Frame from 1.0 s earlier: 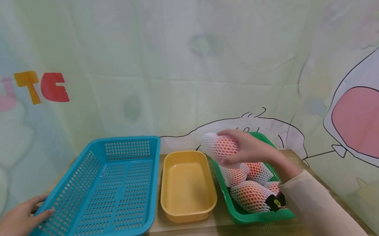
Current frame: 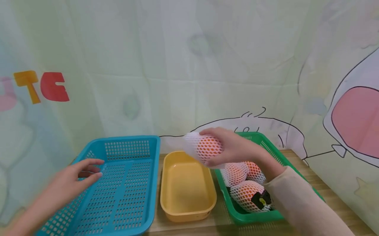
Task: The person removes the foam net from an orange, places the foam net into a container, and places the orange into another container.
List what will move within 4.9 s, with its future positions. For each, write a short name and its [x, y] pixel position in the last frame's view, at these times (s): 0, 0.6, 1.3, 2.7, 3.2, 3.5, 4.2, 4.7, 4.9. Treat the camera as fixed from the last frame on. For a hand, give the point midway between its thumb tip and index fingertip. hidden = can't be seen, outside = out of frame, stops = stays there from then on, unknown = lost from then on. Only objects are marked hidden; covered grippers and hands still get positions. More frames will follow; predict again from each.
orange: [208, 149] [196, 154] [183, 164] [176, 162] [168, 161] [164, 160] [156, 155] [142, 151] [137, 151]
white foam net: [203, 149] [192, 153] [177, 164] [170, 166] [170, 164] [169, 161] [169, 157] [178, 160] [182, 164]
left hand: [98, 168] [128, 159] [155, 155] unknown
right hand: [196, 148] [184, 153] [170, 163] [163, 162] [169, 158] [170, 155] [180, 150] [186, 152] [187, 156]

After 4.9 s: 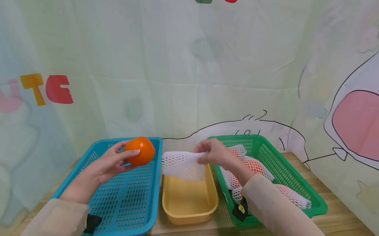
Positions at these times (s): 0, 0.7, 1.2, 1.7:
orange: [140, 151] [140, 168] [141, 176] [142, 179]
white foam net: [184, 165] [191, 195] stops
left hand: [133, 146] [131, 161] [133, 172] [134, 173]
right hand: [189, 157] [187, 167] [188, 162] [197, 158]

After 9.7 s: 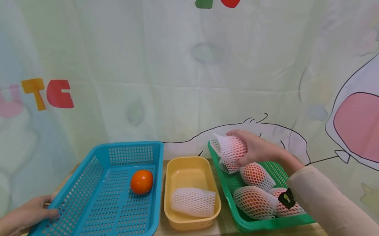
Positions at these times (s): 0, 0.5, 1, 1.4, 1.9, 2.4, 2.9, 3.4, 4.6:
orange: [235, 149] [230, 148] [225, 150] [219, 149] [209, 151] [202, 154] [196, 155] [192, 156] [186, 158]
white foam net: [230, 148] [225, 148] [220, 149] [214, 149] [203, 152] [197, 154] [190, 155] [186, 157] [181, 160]
right hand: [223, 148] [218, 148] [213, 148] [207, 148] [197, 151] [191, 153] [185, 155] [182, 155] [177, 157]

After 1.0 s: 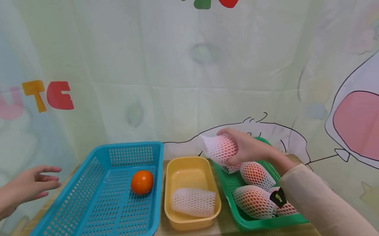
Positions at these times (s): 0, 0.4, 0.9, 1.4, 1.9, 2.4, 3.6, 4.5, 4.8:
orange: [224, 149] [219, 149] [209, 151] [202, 154] [196, 155] [192, 156] [186, 158] [176, 157] [169, 153]
white foam net: [220, 149] [214, 149] [203, 151] [197, 154] [190, 155] [186, 157] [181, 160] [179, 157] [183, 155]
left hand: [61, 175] [85, 163] [121, 154] [144, 150] [163, 149] [171, 148] [172, 153] [163, 150] [159, 147]
right hand: [213, 148] [207, 148] [196, 151] [191, 153] [185, 155] [182, 155] [177, 157] [185, 154] [187, 152]

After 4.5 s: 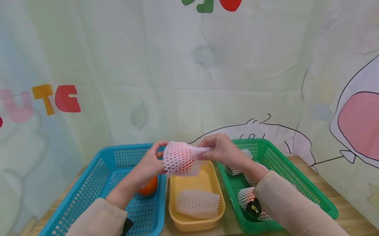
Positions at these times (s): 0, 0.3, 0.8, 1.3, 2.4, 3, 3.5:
orange: [180, 158] [174, 155] [158, 155] [139, 157] [122, 184] stops
white foam net: [183, 159] [187, 157] [194, 163] [193, 170] [194, 181] stops
left hand: [168, 151] [163, 148] [148, 147] [129, 150] [116, 177] [115, 176] [114, 172]
right hand: [189, 155] [191, 153] [195, 158] [194, 167] [200, 156] [207, 155] [216, 153]

